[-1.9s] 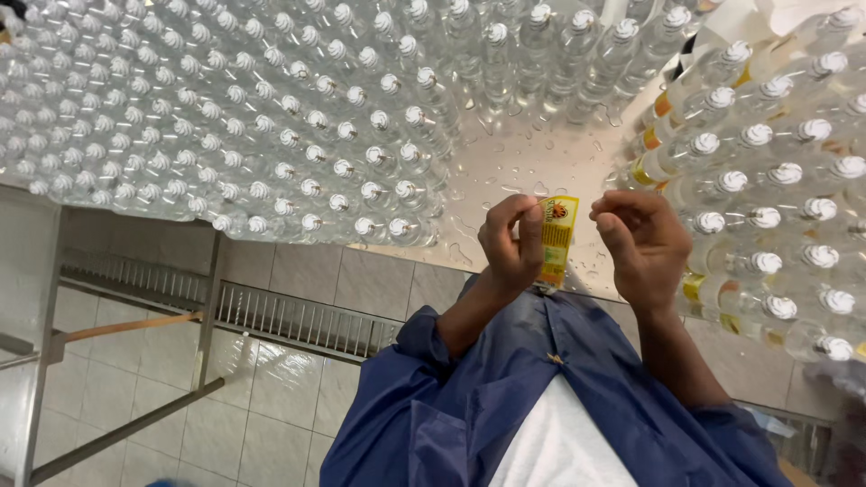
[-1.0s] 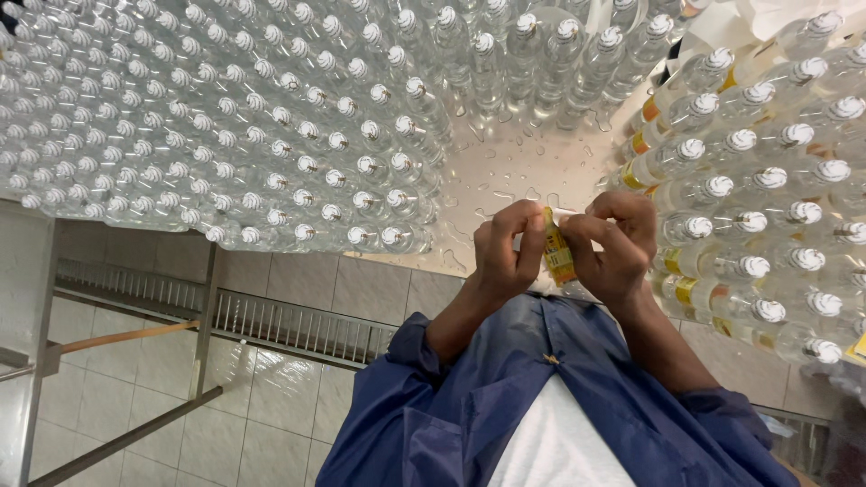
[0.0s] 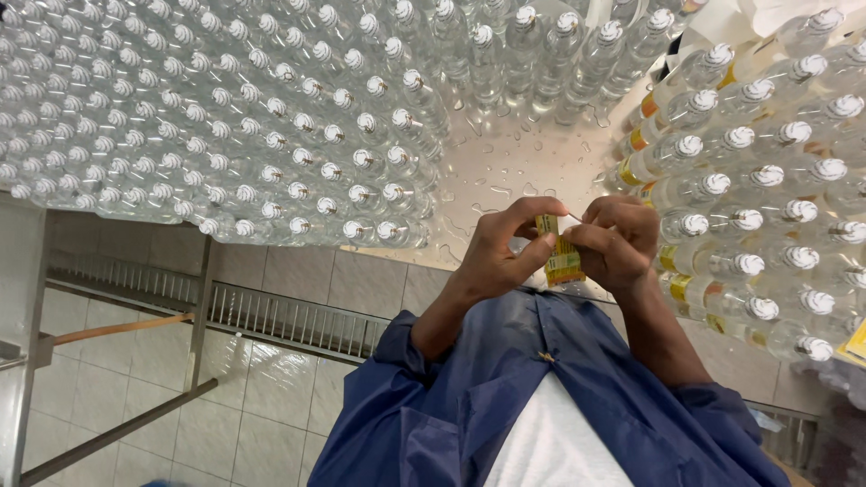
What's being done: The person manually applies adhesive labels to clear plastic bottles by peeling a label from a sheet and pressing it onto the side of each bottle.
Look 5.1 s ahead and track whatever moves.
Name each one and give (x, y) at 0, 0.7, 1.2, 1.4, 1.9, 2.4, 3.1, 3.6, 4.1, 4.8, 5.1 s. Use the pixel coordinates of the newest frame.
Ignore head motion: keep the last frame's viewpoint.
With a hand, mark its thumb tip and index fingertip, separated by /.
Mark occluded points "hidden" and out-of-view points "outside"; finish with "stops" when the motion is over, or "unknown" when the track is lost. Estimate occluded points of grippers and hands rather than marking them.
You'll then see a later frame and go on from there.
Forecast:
yellow adhesive label: (560, 252) (582, 241) (604, 225) (624, 228) (632, 222) (592, 190) (597, 208) (594, 247) (576, 279) (561, 273) (561, 272)
clear plastic bottle with white cap: (484, 78) (484, 78) (484, 78) (484, 78) (484, 78) (484, 78) (484, 78) (528, 170) (552, 233) stops
left hand: (554, 236)/(564, 205) (549, 230)/(573, 225) (595, 233)/(589, 218) (610, 238)/(616, 231) (593, 253)/(594, 233) (571, 214)/(560, 212) (508, 79)/(460, 55) (514, 167)/(542, 172) (525, 234)/(552, 231) (508, 232)/(544, 229) (506, 235)/(540, 228)
right hand: (575, 222)/(569, 235) (620, 226)/(621, 224) (656, 202)/(650, 194) (669, 181)/(659, 171) (675, 210)/(686, 174) (583, 218)/(578, 195) (597, 198)/(593, 195) (598, 236)/(597, 237) (562, 271)/(570, 280) (554, 267)/(567, 271) (554, 265)/(570, 270)

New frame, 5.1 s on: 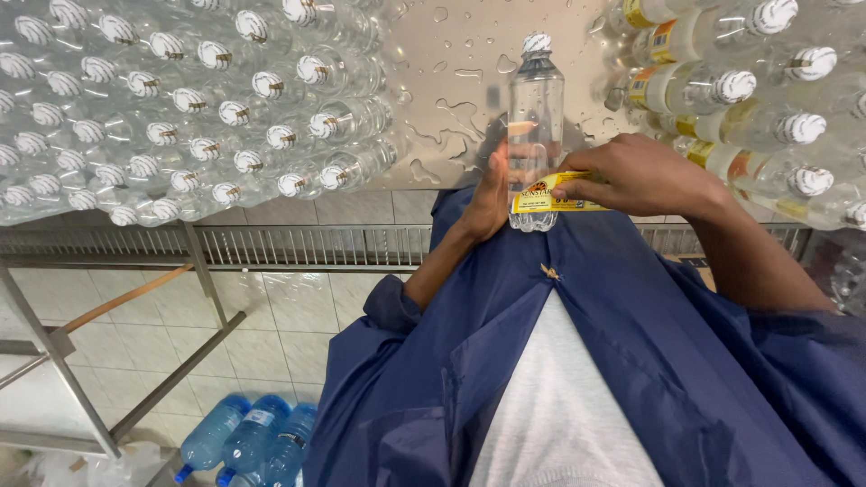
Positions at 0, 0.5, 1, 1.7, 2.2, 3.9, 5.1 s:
yellow adhesive label: (562, 196) (563, 193) (559, 192) (602, 155) (585, 163) (559, 53) (548, 175)
clear plastic bottle with white cap: (536, 135) (535, 133) (532, 133) (521, 113) (522, 111) (486, 37) (542, 112)
left hand: (487, 158)/(527, 128) (488, 155)/(527, 125) (486, 158)/(526, 127) (471, 137)/(517, 107) (444, 135)/(520, 106) (487, 41)/(460, 14) (561, 84)/(577, 37)
right hand: (551, 192)/(571, 189) (553, 191)/(570, 187) (550, 188)/(564, 182) (526, 204)/(520, 176) (513, 233)/(496, 216) outside (518, 211)/(507, 133)

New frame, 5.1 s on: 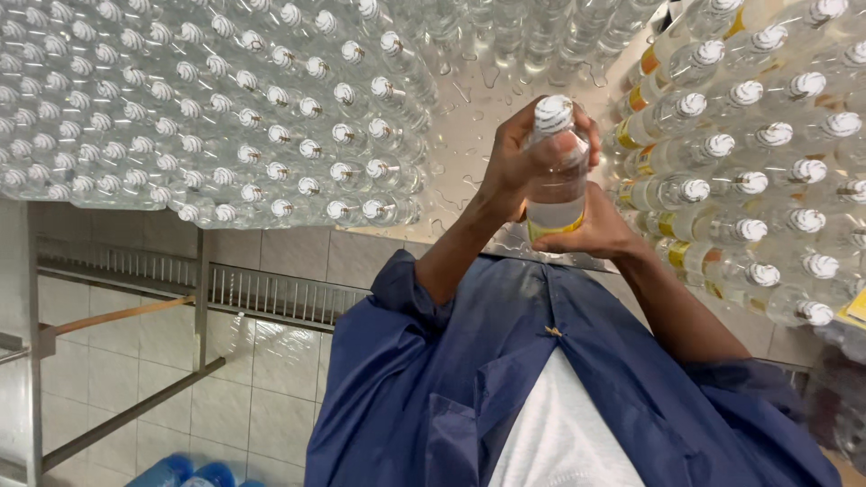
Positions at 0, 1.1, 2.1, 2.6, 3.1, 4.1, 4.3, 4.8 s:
clear plastic bottle with white cap: (556, 173) (660, 256) (674, 216) stops
yellow adhesive label: hidden outside outside outside (768, 221) (538, 212) (552, 209) (553, 215)
left hand: (572, 142)/(586, 118) (667, 279)/(696, 252) (649, 136)/(640, 140) (588, 257)/(588, 228) (595, 213)/(604, 181) (547, 216)/(550, 214) (550, 213)/(548, 214) (548, 220)/(552, 222)
right hand: (528, 256)/(526, 193) (656, 259)/(624, 255) (717, 276)/(704, 267) outside (793, 249)/(791, 256) (562, 204)/(582, 196) (556, 209)/(576, 202) (561, 209)/(575, 207)

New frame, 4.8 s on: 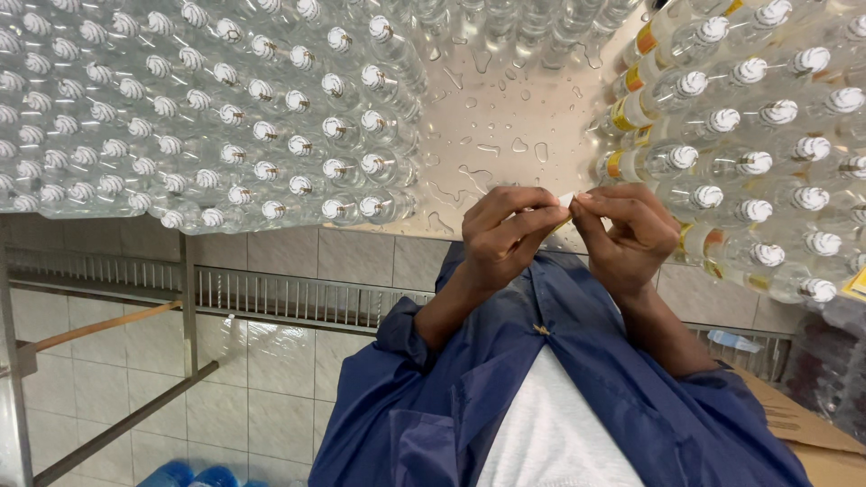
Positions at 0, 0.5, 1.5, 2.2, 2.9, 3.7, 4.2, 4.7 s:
yellow adhesive label: (564, 203) (561, 226) (545, 234) (530, 234) (523, 225) (546, 239) (549, 240) (568, 232)
white label backing paper: hidden hidden hidden hidden hidden (555, 191) (553, 192) (574, 200)
left hand: (561, 210)/(565, 212) (566, 215)/(573, 219) (556, 222)/(563, 218) (527, 200)/(527, 198) (496, 188)/(490, 188) (532, 197)/(517, 197) (518, 202)/(540, 194) (554, 218)/(556, 199)
right hand: (570, 196)/(585, 193) (584, 200)/(598, 192) (572, 209)/(585, 187) (548, 215)/(551, 198) (537, 217)/(540, 213) (545, 197)/(549, 205) (553, 200)/(546, 214) (575, 198)/(579, 204)

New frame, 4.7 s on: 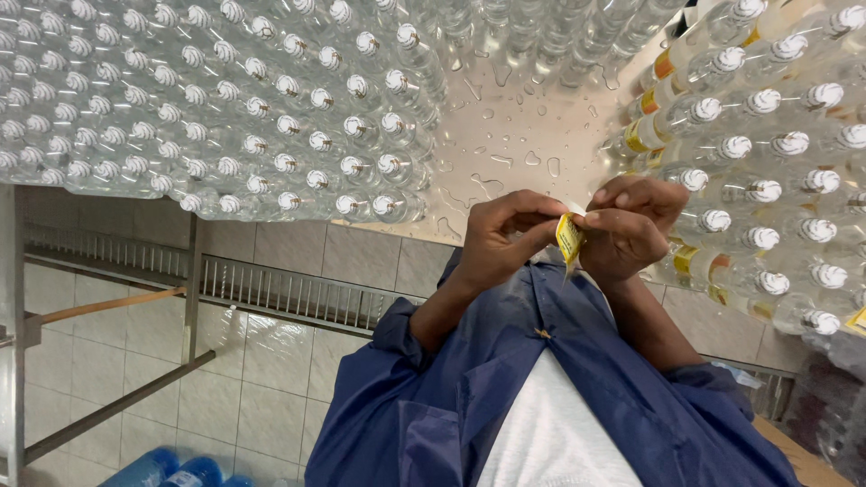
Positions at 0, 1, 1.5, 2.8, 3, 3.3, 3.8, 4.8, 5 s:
yellow adhesive label: (570, 239) (618, 210) (590, 254) (607, 213) (608, 196) (554, 207) (542, 229) (582, 251) (579, 250)
clear plastic bottle with white cap: (402, 207) (402, 207) (402, 207) (402, 207) (402, 207) (400, 207) (446, 233) (554, 194) (552, 193)
left hand: (557, 225)/(560, 207) (561, 225)/(583, 212) (583, 208)/(599, 192) (583, 219)/(596, 207) (537, 215)/(536, 199) (425, 206)/(381, 216) (465, 234)/(436, 214) (512, 210)/(530, 189) (509, 211)/(530, 187)
right hand: (579, 206)/(582, 212) (656, 217)/(662, 208) (658, 197)/(670, 189) (585, 217)/(585, 199) (599, 201)/(600, 193) (550, 217)/(558, 206) (545, 239)/(548, 226) (564, 260)/(574, 254) (563, 260)/(570, 253)

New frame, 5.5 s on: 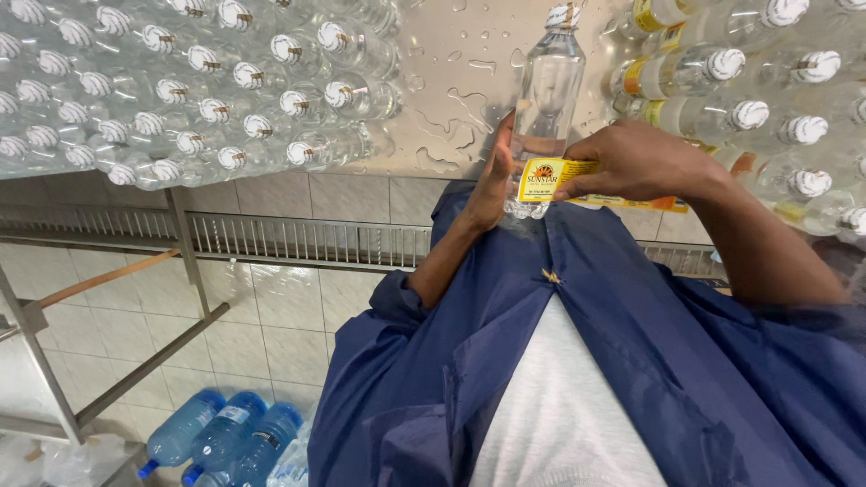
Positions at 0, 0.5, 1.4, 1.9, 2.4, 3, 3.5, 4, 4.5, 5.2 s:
yellow adhesive label: (571, 181) (553, 169) (558, 118) (586, 178) (544, 158) (564, 77) (555, 130) (562, 152) (569, 203) hidden
clear plastic bottle with white cap: (547, 115) (532, 107) (493, 72) (521, 77) (497, 96) (505, 40) (538, 55) (520, 115) (528, 149) (663, 191)
left hand: (491, 157)/(523, 113) (475, 145)/(522, 97) (505, 134)/(490, 69) (506, 147)/(510, 70) (486, 122)/(528, 92) (514, 44)/(494, 27) (582, 71)/(547, 19) (508, 137)/(533, 50) (465, 140)/(545, 85) (689, 222)/(720, 168)
right hand: (555, 203)/(572, 185) (523, 212)/(557, 106) (536, 237)/(533, 235) (562, 160)/(562, 127) outside outside (511, 156)/(554, 72) (515, 178)/(545, 102) (519, 206)/(503, 174) (594, 176)/(635, 156)

